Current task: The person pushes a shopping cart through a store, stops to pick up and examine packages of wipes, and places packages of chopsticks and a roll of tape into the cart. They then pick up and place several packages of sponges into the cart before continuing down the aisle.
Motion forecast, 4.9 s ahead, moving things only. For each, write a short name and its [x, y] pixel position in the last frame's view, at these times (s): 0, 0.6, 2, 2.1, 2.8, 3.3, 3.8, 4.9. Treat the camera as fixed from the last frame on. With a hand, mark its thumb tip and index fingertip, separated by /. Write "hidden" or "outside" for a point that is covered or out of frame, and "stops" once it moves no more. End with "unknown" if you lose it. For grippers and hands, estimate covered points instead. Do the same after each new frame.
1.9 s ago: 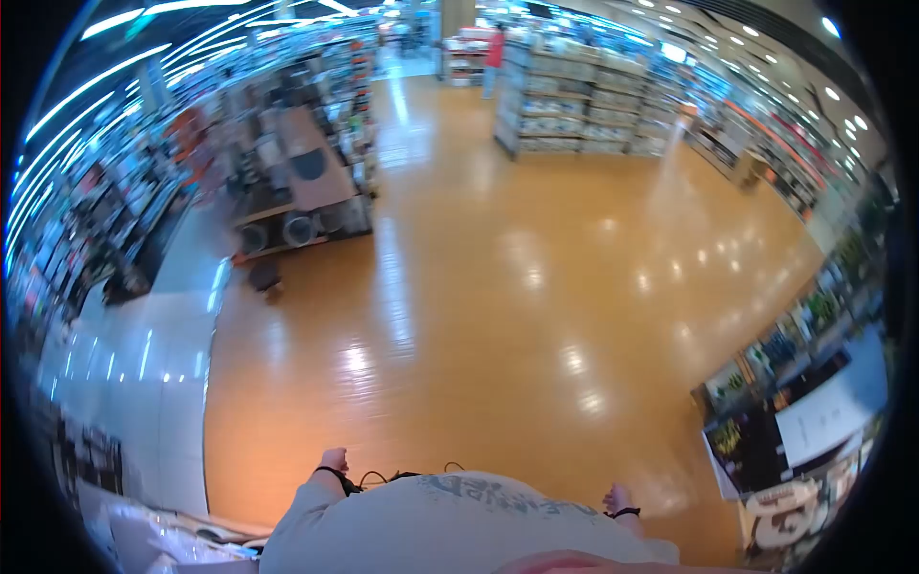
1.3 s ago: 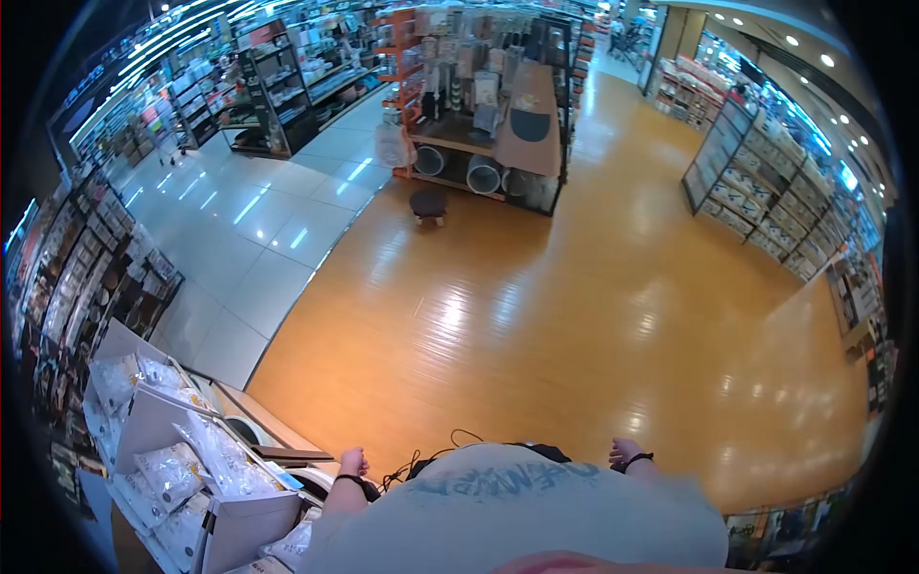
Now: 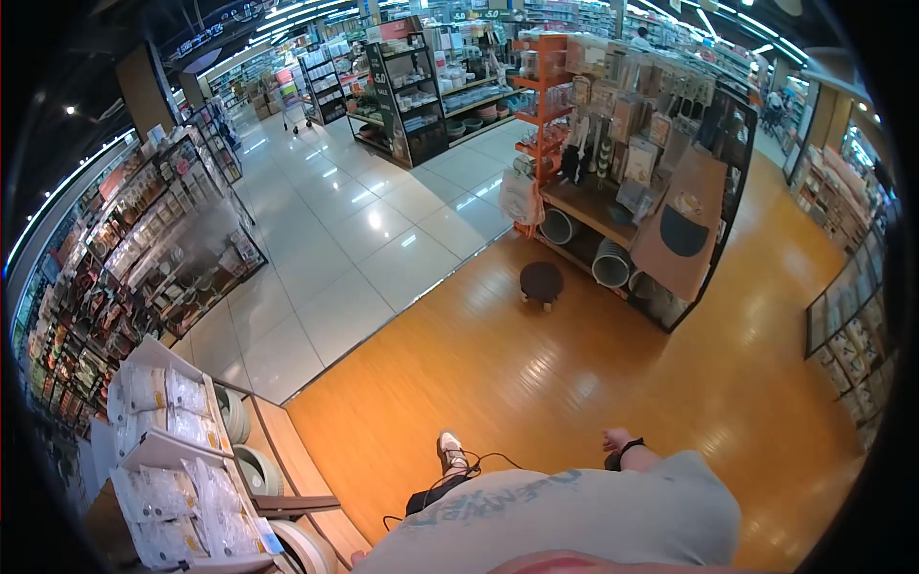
left hand: [357, 542]/[365, 546] [335, 368]/[338, 375] [351, 237]/[354, 241] [349, 221]/[351, 224] [402, 154]/[403, 156] [401, 142]/[403, 144] [423, 117]/[423, 120] [478, 102]/[479, 103]
right hand: [601, 430]/[602, 438] [580, 333]/[579, 343] [520, 211]/[521, 219] [514, 196]/[514, 203] [486, 143]/[487, 150] [492, 133]/[493, 139] [512, 122]/[511, 127] [553, 110]/[553, 114]

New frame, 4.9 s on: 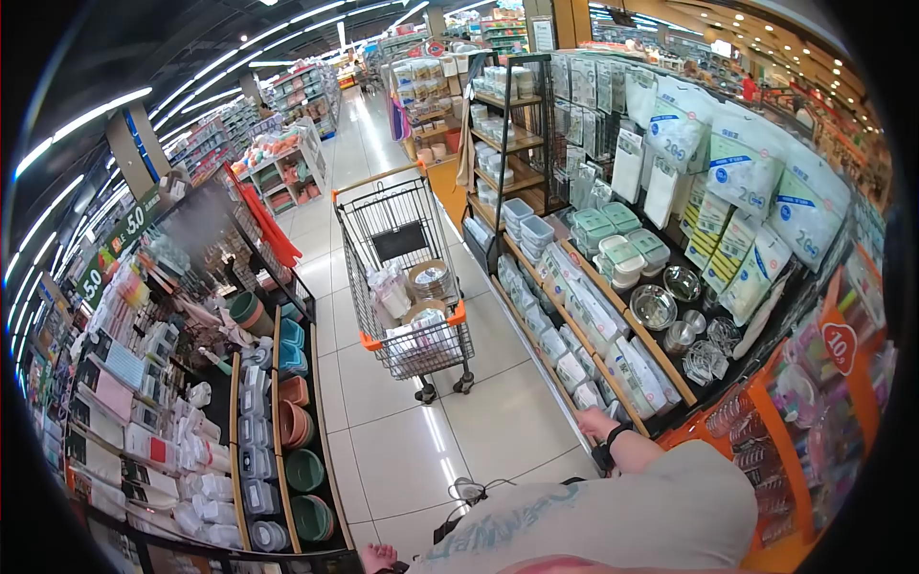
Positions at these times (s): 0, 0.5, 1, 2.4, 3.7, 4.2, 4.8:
left hand: [372, 539]/[381, 542] [327, 421]/[332, 425] [363, 339]/[350, 334] [392, 332]/[388, 328] [389, 321]/[383, 334] unknown
right hand: [574, 414]/[578, 419] [521, 363]/[528, 367] [463, 289]/[476, 287] [454, 299]/[463, 302] [451, 297]/[463, 301] unknown

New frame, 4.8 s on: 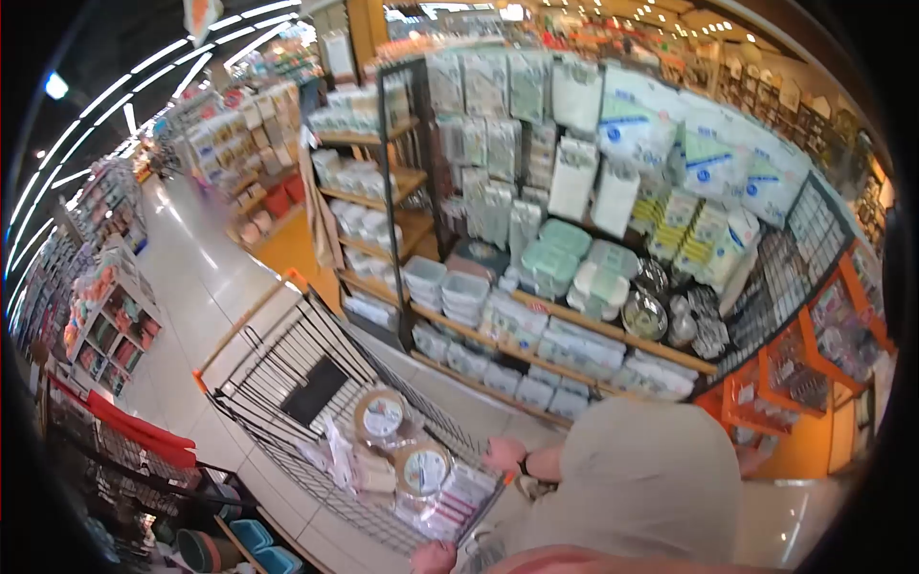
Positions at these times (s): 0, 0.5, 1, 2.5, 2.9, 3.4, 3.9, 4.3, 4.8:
metal shopping cart with orange corners: [349, 428] [355, 425] [350, 426] [343, 431] [340, 429] [349, 438] [365, 454] stops

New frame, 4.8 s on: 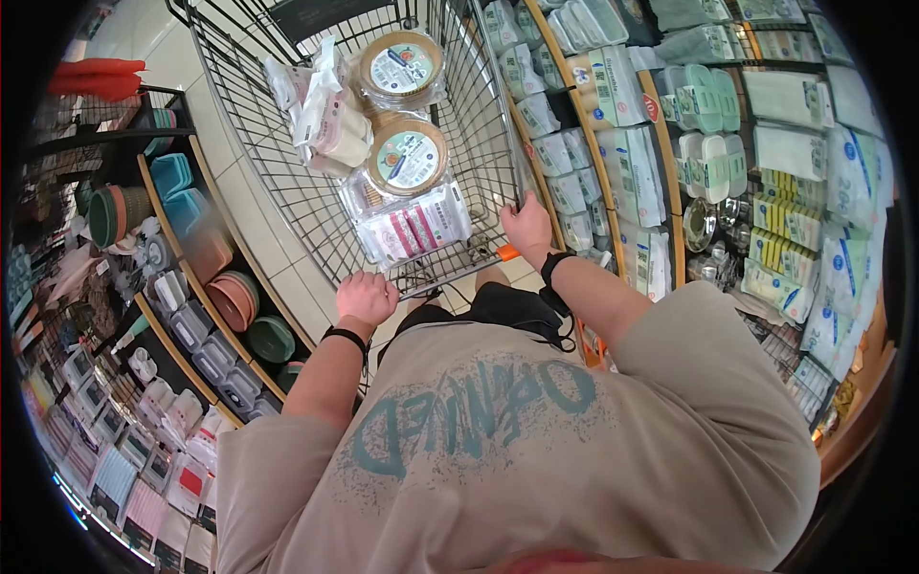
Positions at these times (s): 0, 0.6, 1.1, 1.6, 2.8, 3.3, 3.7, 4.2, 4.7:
metal shopping cart with orange corners: [368, 122] [361, 99] [349, 96] [363, 114] [412, 102] [419, 100] [417, 85] [402, 74] [397, 65]
left hand: [387, 283]/[379, 290] [388, 289]/[378, 295] [390, 288]/[380, 295] [391, 291]/[385, 298] [403, 281]/[390, 286] [414, 280]/[399, 285] stops
right hand: [508, 207]/[520, 204] [509, 209]/[520, 204] [515, 204]/[525, 189] [512, 209]/[518, 203] [526, 205]/[533, 199] [537, 202]/[542, 193] stops

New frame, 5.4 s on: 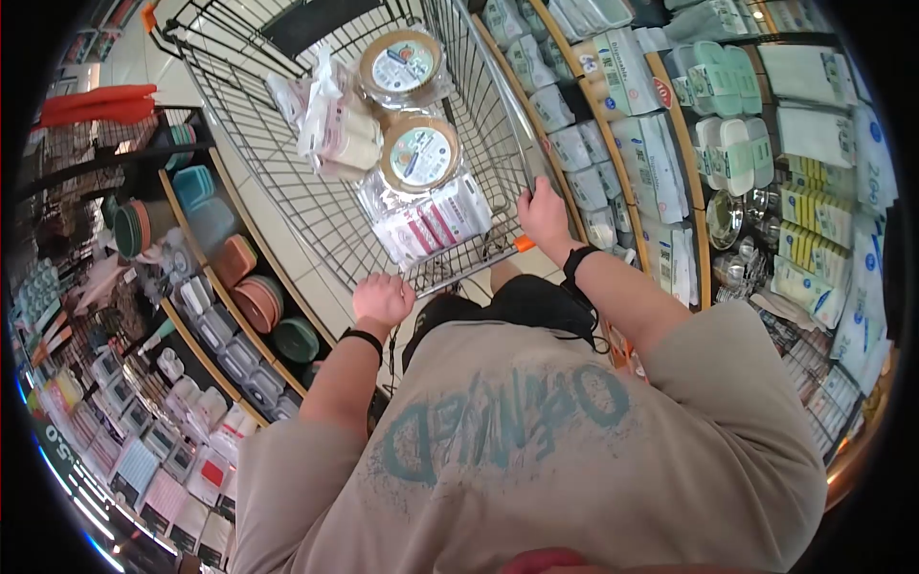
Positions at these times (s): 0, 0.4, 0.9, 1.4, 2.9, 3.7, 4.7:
metal shopping cart with orange corners: [365, 126] [369, 108] [358, 96] [352, 118] [417, 215] [380, 223] [355, 186]
left hand: [403, 285]/[396, 291] [397, 289]/[388, 293] [379, 295]/[370, 301] [385, 293]/[375, 297] [420, 352]/[405, 346] [417, 363]/[407, 359] [386, 316]/[376, 314]
right hand: [525, 193]/[534, 186] [519, 200]/[528, 195] [503, 218]/[512, 211] [508, 220]/[521, 215] [540, 323]/[547, 303] [537, 305]/[545, 291] [501, 232]/[514, 199]

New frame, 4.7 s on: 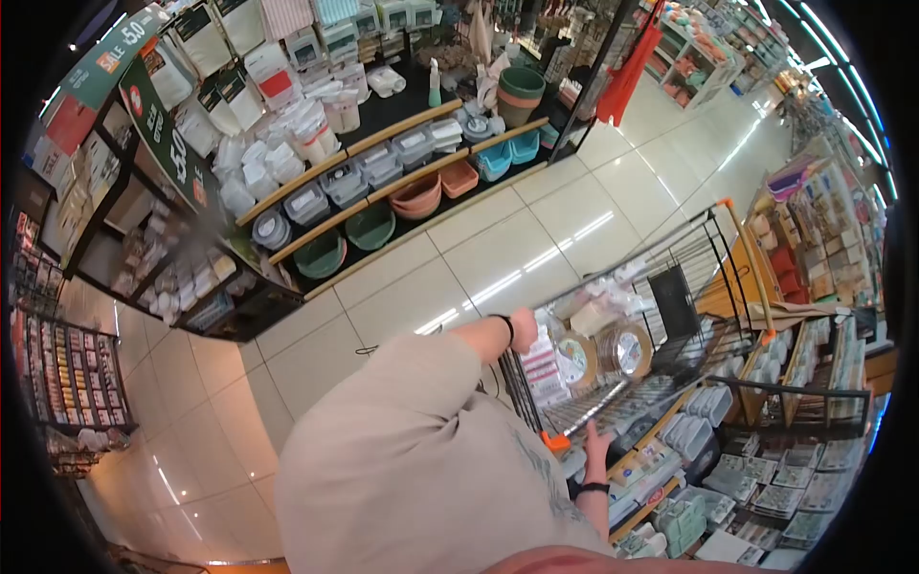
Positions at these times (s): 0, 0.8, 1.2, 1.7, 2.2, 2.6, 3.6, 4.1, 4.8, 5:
metal shopping cart with orange corners: [626, 327] [610, 339] [591, 316] [585, 294] [579, 267] [578, 253] [566, 234] [572, 206] [583, 183] [583, 177]
left hand: [525, 349]/[518, 340] [508, 368]/[492, 354] [480, 346]/[472, 341] [467, 324]/[461, 322] [455, 301]/[449, 300] [455, 289]/[448, 286] [469, 263]/[459, 263] [477, 252]/[462, 254] [486, 230]/[473, 230] [488, 227]/[473, 228]
right hand: [590, 421]/[600, 424] [592, 417]/[608, 413] [577, 402]/[591, 401] [599, 366]/[607, 372] [603, 346]/[605, 352] [597, 338]/[606, 339] [598, 312]/[602, 313] [610, 290]/[617, 292] [614, 264]/[629, 265] [601, 240]/[617, 237]

